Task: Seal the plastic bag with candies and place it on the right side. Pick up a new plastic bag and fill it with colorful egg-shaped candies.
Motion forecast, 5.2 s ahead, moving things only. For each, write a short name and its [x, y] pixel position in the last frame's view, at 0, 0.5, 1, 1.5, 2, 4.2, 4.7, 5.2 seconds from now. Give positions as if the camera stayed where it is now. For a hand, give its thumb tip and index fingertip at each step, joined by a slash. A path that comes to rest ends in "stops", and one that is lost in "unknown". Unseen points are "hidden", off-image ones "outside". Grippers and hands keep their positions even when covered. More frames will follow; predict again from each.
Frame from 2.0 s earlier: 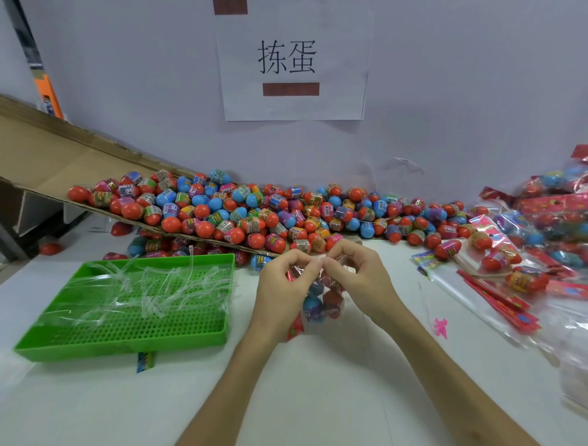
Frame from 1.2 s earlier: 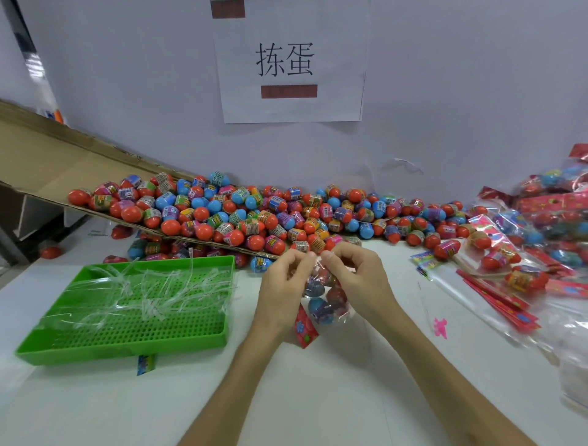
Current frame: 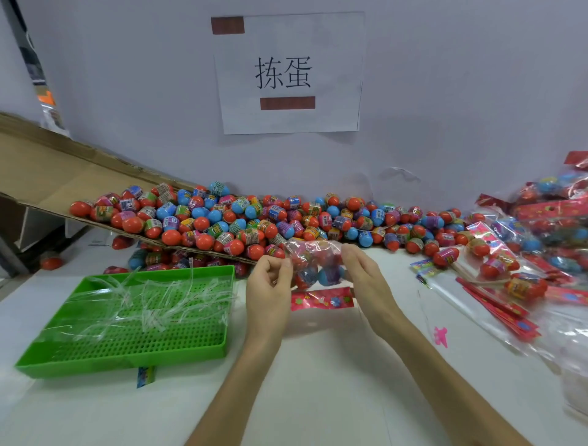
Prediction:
clear bag of blue and red candy eggs: [318, 274] [315, 273] [310, 277] [307, 282] [343, 305] [547, 175] stops
left hand: [285, 258]/[291, 269] [285, 260]/[294, 263] [282, 262]/[291, 262] [280, 263]/[285, 262] [293, 279]/[304, 277] [313, 290]/[324, 295] unknown
right hand: [342, 244]/[327, 246] [324, 250]/[317, 245] [329, 261]/[314, 255] [330, 251]/[320, 252] [362, 274]/[353, 272] unknown

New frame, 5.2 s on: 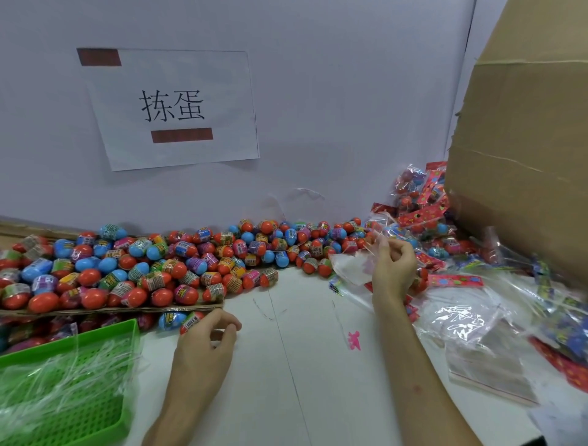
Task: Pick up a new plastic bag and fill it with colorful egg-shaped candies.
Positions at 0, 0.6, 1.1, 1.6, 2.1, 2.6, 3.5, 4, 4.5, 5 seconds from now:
clear plastic bag with red header: [386, 241] [316, 239] [195, 275] [194, 287] [196, 293] [165, 299] [165, 299] [165, 300] [173, 302] [183, 298]
red candy egg with gold label: hidden hidden hidden hidden hidden hidden hidden [248, 269] [200, 311] [205, 308]
red candy egg with brown label: hidden hidden hidden hidden hidden hidden hidden [273, 272] [235, 312] [239, 308]
left hand: [233, 327]/[242, 330] [257, 308]/[260, 310] [197, 293]/[205, 272] [192, 298]/[196, 287] [196, 294]/[207, 294] [160, 295]/[166, 289] [158, 297]/[164, 295] [161, 297]/[169, 291] [170, 297]/[180, 290] [200, 301]/[199, 288]
right hand: [385, 240]/[383, 244] [331, 233]/[323, 234] [237, 299]/[234, 287] [226, 298]/[232, 302] [225, 296]/[231, 282] [259, 283]/[266, 270] [221, 292]/[228, 274] [245, 277]/[254, 262] [212, 321]/[201, 298] [211, 318]/[209, 287]

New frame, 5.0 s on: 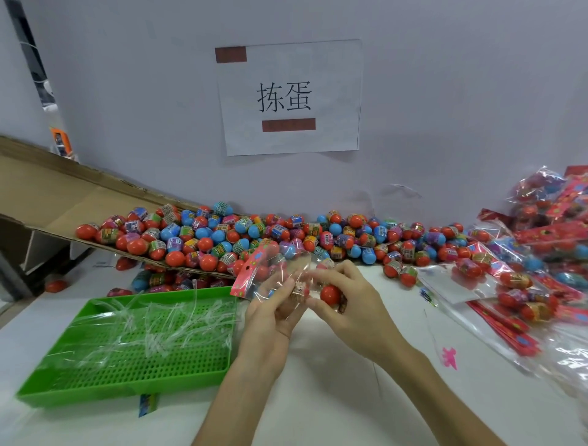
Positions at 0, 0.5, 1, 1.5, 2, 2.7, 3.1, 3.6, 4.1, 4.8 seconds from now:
red candy egg with gold label: [299, 289] [297, 292] hidden hidden hidden hidden hidden hidden [276, 291] hidden
red candy egg with brown label: [331, 295] [318, 299] [311, 293] [312, 292] [309, 288] hidden hidden hidden [306, 298] [301, 285]
red candy egg with green label: hidden hidden hidden hidden [350, 274] [303, 290] [294, 289] [303, 284] hidden hidden
red candy egg with purple label: hidden hidden hidden hidden [370, 284] [326, 319] [337, 324] [334, 276] [294, 277] [282, 270]
left hand: [295, 281]/[292, 270] [292, 282]/[295, 274] [300, 287]/[302, 282] [305, 289]/[311, 282] [303, 291]/[308, 285] [301, 284]/[314, 280] [294, 285]/[297, 286] [301, 286]/[309, 281] [305, 288]/[315, 279] [298, 281]/[308, 281]
right hand: [304, 300]/[305, 270] [314, 289]/[308, 273] [323, 280]/[322, 279] [320, 285]/[317, 279] [343, 283]/[347, 264] [315, 292]/[303, 270] [325, 310]/[327, 304] [325, 281]/[337, 264] [325, 290]/[305, 271] [290, 301]/[302, 306]

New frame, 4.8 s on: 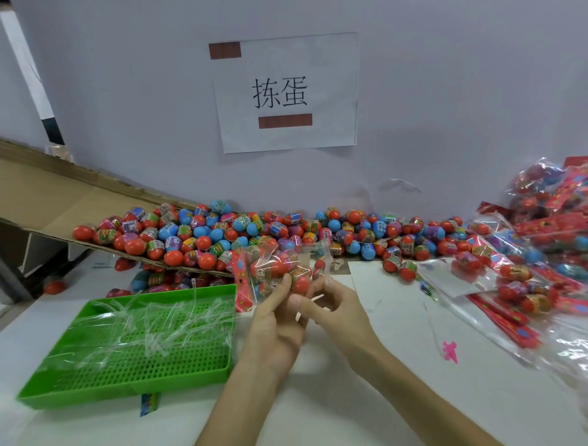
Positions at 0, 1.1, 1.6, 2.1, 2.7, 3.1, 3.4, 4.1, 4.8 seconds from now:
clear plastic bag with red header: [278, 273] [329, 288] [318, 290] [327, 299] [333, 302] [321, 303] [316, 301] [324, 304] [323, 305]
red candy egg with gold label: hidden [326, 295] [308, 306] [317, 311] [323, 319] [316, 319] [310, 316] [318, 322] [316, 321]
red candy egg with brown label: [300, 281] [345, 288] [330, 302] [339, 304] [346, 316] [337, 313] [330, 309] [339, 309] [341, 312]
red candy egg with green label: hidden [334, 260] [320, 268] [328, 269] [343, 286] [330, 287] [322, 281] [329, 284] [328, 288]
red candy egg with purple label: [280, 267] [318, 272] [302, 280] [314, 282] [323, 291] [308, 287] [302, 292] [305, 292] [304, 299]
left hand: [297, 278]/[307, 278] [330, 290]/[324, 275] [307, 295]/[311, 276] [324, 294]/[314, 274] [332, 308]/[324, 277] [317, 283]/[318, 275] [303, 279]/[306, 273] [327, 310]/[322, 284] [305, 279]/[315, 274]
right hand: [289, 298]/[301, 303] [339, 260]/[338, 256] [320, 285]/[324, 264] [337, 284]/[326, 254] [342, 270]/[342, 255] [330, 260]/[333, 247] [316, 275]/[320, 261] [323, 280]/[330, 274] [325, 272]/[329, 270]

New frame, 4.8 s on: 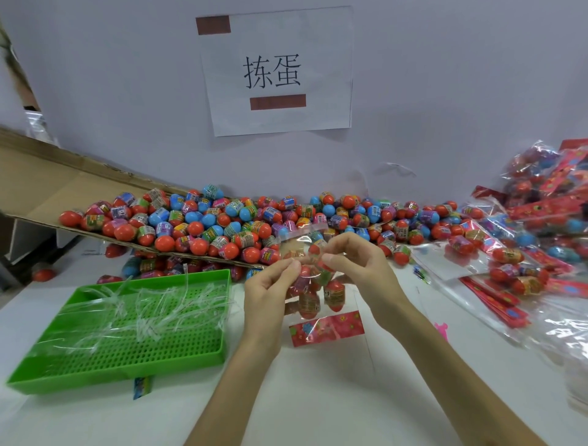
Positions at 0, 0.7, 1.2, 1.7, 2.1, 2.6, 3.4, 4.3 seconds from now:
clear plastic bag with red header: [316, 289] [307, 287] [312, 287] [302, 295] [317, 308] [318, 315] [316, 309] [311, 313]
red candy egg with gold label: [309, 304] [298, 299] [307, 302] [296, 310] [309, 320] [310, 326] [305, 322] [300, 324]
red candy egg with brown label: [334, 295] [323, 293] [332, 292] [317, 304] [330, 318] [329, 324] [323, 319] [321, 322]
red candy egg with green label: [322, 272] [312, 269] [317, 270] [310, 280] hidden hidden [322, 294] [318, 296]
red candy egg with purple label: [297, 282] [288, 276] [294, 278] [287, 286] [310, 294] [314, 295] [305, 294] [298, 298]
thin clear peel-off strip: hidden hidden hidden hidden hidden [310, 262] [353, 241] [333, 249]
left hand: [298, 263]/[308, 258] [285, 253]/[295, 247] [278, 249]/[295, 243] [270, 258]/[279, 250] [304, 265]/[313, 254] [307, 270]/[319, 260] [296, 266]/[307, 259] [288, 266]/[296, 262]
right hand: [318, 256]/[323, 254] [316, 253]/[320, 253] [322, 251]/[329, 261] [331, 244]/[336, 248] [307, 260]/[306, 246] [313, 262]/[311, 259] [365, 225]/[365, 227] [338, 239]/[344, 217]

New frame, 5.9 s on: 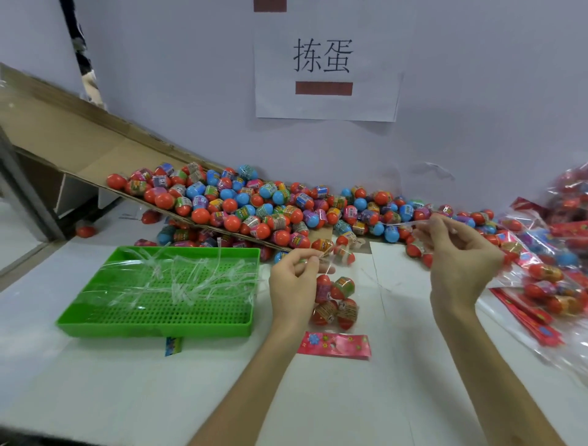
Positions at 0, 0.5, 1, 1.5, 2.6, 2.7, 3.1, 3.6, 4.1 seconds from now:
clear plastic bag with red header: [334, 303] [335, 303] [335, 303] [341, 289] [353, 291] [353, 291] [352, 286] [348, 289] [343, 287]
red candy egg with gold label: [324, 313] [325, 313] [325, 313] [334, 301] [345, 296] [344, 295] [344, 293] [340, 293] [335, 289]
red candy egg with brown label: [346, 313] [346, 314] [346, 315] [355, 300] [368, 293] [368, 293] [369, 290] [365, 291] [358, 287]
red candy egg with green label: [342, 289] [343, 289] [344, 289] [349, 276] [359, 269] [359, 268] [359, 265] [355, 267] [350, 265]
red candy egg with purple label: [322, 288] [322, 288] [323, 288] [328, 278] [337, 272] [337, 271] [337, 266] [331, 267] [326, 264]

